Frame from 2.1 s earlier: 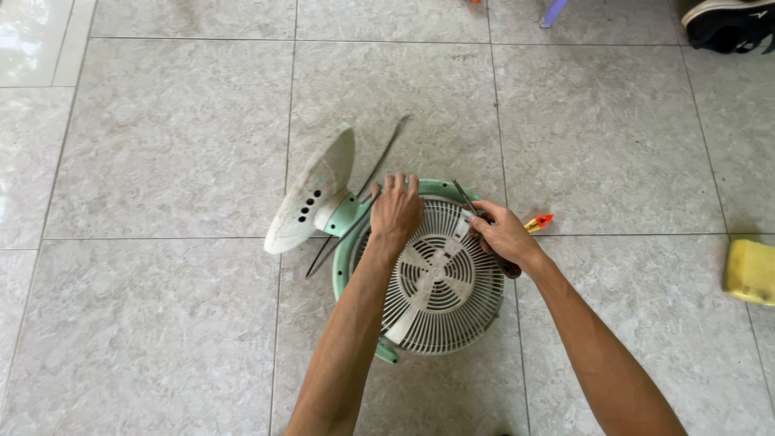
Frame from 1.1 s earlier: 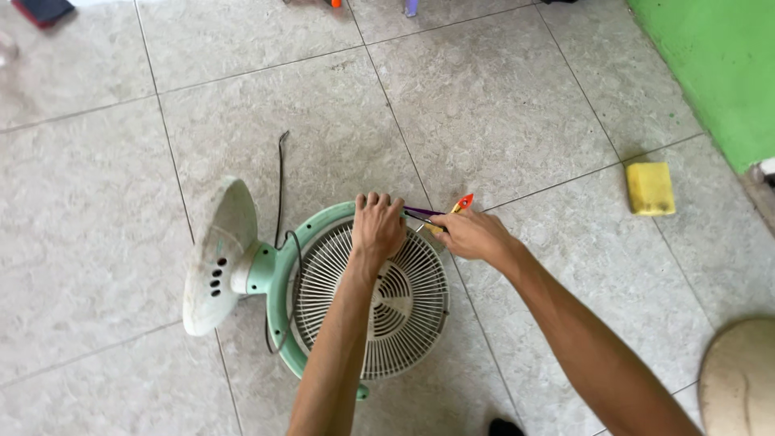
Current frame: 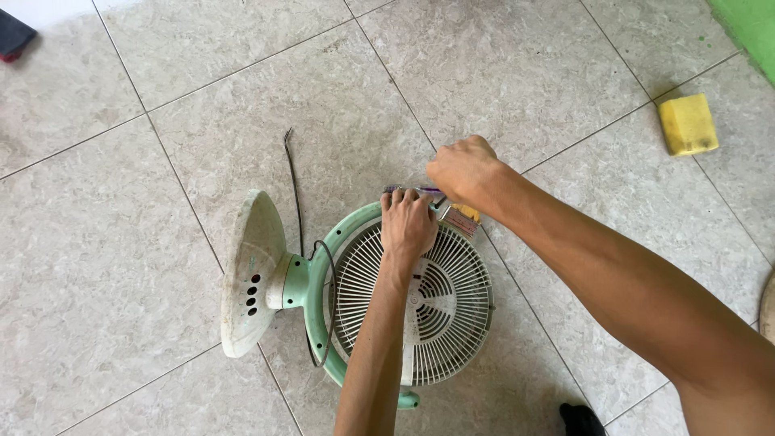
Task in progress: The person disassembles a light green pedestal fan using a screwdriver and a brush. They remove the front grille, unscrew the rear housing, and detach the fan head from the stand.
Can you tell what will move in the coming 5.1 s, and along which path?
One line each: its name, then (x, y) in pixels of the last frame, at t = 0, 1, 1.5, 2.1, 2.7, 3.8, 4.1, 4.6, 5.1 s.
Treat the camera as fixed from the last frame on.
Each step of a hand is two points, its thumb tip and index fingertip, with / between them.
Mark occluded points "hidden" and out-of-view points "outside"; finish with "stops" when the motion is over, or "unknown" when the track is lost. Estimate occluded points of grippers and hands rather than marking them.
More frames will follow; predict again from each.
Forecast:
left hand: (430, 211)/(431, 197) (428, 213)/(428, 205) (428, 212)/(429, 202) (428, 211)/(431, 201) (434, 209)/(441, 200) (423, 212)/(434, 198) (423, 211)/(435, 199) (423, 207)/(427, 204) (423, 192)/(408, 213)
right hand: (455, 184)/(454, 184) (434, 187)/(435, 188) (447, 194)/(447, 191) (458, 191)/(461, 191) (454, 193)/(458, 194) (461, 187)/(463, 190) (472, 192)/(469, 194) (462, 188)/(463, 191) (460, 189)/(459, 195)

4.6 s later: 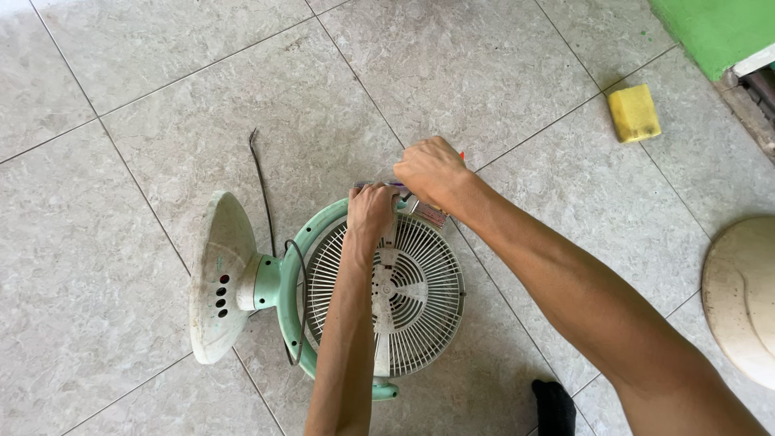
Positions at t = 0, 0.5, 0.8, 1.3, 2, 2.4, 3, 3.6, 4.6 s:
light green and white fan: (344, 288) (344, 288) (343, 289) (344, 291) (348, 292) (348, 293) (343, 298) (353, 303) (357, 319)
screwdriver with black and red handle: (419, 185) (416, 187) (416, 189) (416, 191) hidden hidden (407, 201) (404, 220) (442, 256)
left hand: (393, 201)/(397, 197) (391, 186)/(379, 208) (393, 188)/(377, 211) (388, 184)/(376, 212) (387, 190)/(382, 211) (385, 192)/(381, 212) (372, 184)/(364, 210) (333, 176)/(317, 200) (368, 238)/(317, 205)
right hand: (428, 178)/(429, 181) (425, 179)/(425, 185) (413, 179)/(417, 187) (430, 184)/(427, 190) (426, 187)/(433, 188) (427, 193)/(426, 198) (428, 199)/(427, 203) (415, 220)/(407, 205) (442, 274)/(453, 261)

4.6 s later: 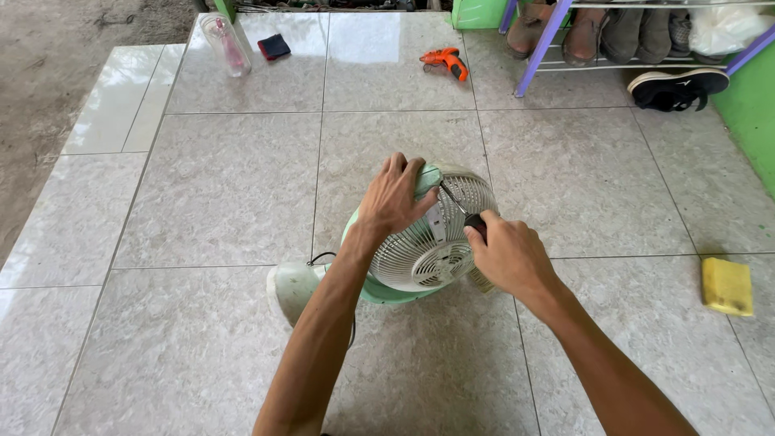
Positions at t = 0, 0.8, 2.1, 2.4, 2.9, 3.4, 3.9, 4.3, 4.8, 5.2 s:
light green and white fan: (397, 248) (394, 257) (383, 255) (385, 257) (392, 258) stops
screwdriver with black and red handle: (475, 222) (465, 228) (464, 226) (469, 228) (472, 229) (465, 225) (461, 226) stops
left hand: (434, 191)/(416, 162) (423, 187)/(399, 185) (417, 193)/(395, 181) (422, 203)/(394, 181) stops
right hand: (469, 230)/(481, 234) (449, 225)/(468, 244) (446, 230)/(468, 250) (462, 238)/(482, 225) (454, 238)/(476, 237) (455, 236)/(473, 245) (444, 218)/(467, 248) (446, 236)/(470, 222) stops

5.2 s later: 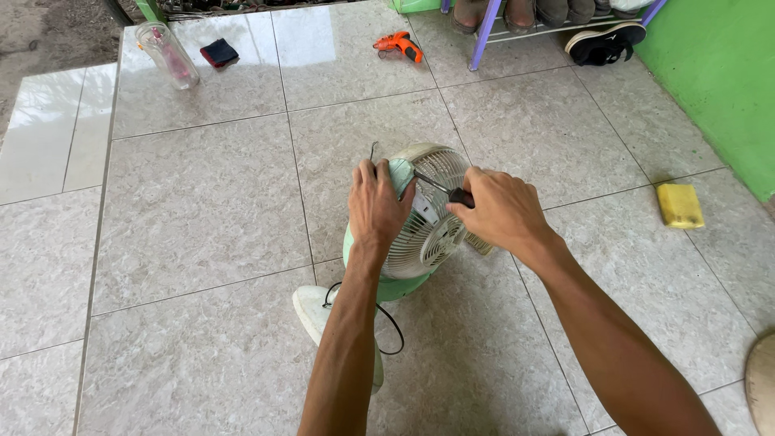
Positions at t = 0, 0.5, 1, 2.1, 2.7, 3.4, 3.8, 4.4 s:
light green and white fan: (395, 242) (395, 240) (396, 242) (395, 241) (394, 243) (394, 244) (398, 245) (414, 239)
screwdriver with black and red handle: (460, 196) (462, 194) (459, 197) (455, 196) (453, 209) (467, 223) (475, 219) (469, 229)
left hand: (416, 183)/(386, 166) (415, 183)/(385, 166) (414, 184)/(385, 165) (410, 190)/(383, 165) (413, 192)/(389, 168) (416, 194)/(395, 169) (406, 210)/(377, 177) (387, 212)/(356, 191)
right hand: (451, 208)/(469, 193) (451, 204)/(472, 209) (452, 209)/(467, 201) (447, 207)/(465, 217) (441, 208)/(457, 213) (446, 206)/(453, 228) (449, 200)/(464, 219) (451, 233)/(451, 233)

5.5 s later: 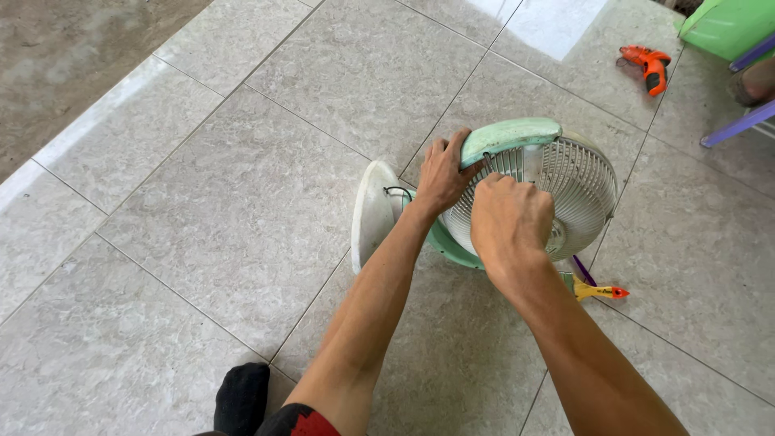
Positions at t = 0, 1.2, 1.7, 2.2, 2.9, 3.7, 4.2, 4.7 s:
screwdriver with black and red handle: (501, 200) (510, 218) (496, 225) (492, 217) (489, 220) (499, 233) (501, 227) (502, 225)
left hand: (485, 162)/(468, 128) (486, 172)/(470, 133) (482, 176)/(467, 137) (481, 179)/(467, 139) (479, 178)/(465, 139) (482, 181)/(468, 143) stops
right hand: (495, 200)/(502, 195) (487, 204)/(516, 201) (488, 200)/(481, 211) (471, 215)/(494, 213) (475, 220)/(501, 218) (484, 218)/(490, 242) (482, 220)/(500, 229) (487, 216)/(492, 238)

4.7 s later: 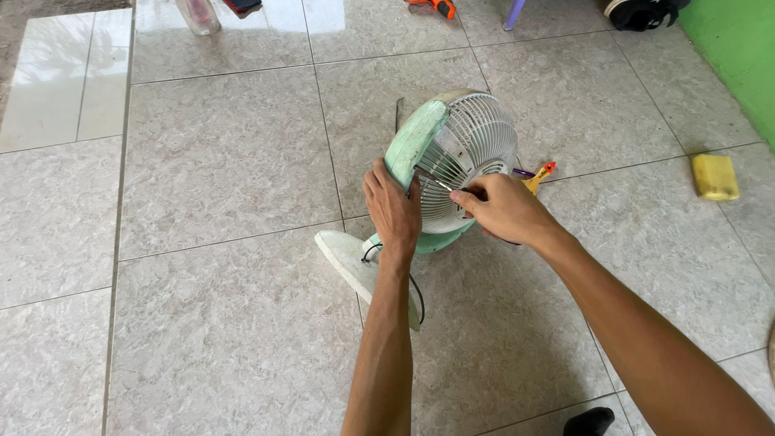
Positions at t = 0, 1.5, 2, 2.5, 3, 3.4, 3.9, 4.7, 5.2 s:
screwdriver with black and red handle: (469, 200) (467, 199) (463, 205) (453, 204) (451, 197) (463, 210) (448, 187) (462, 216) (470, 164)
left hand: (415, 180)/(381, 160) (412, 180)/(378, 161) (410, 181)/(376, 162) (408, 182)/(375, 164) (409, 181)/(375, 164) (411, 179)/(375, 164) (414, 181)/(374, 164) (411, 188)/(373, 167) (400, 184)/(358, 162)
right hand: (454, 203)/(469, 214) (449, 202)/(459, 213) (449, 210)/(462, 225) (450, 208)/(463, 194) (459, 207)/(462, 182) (440, 194)/(444, 212) (445, 190)/(449, 188) (422, 191)/(434, 206) (444, 147)/(453, 155)

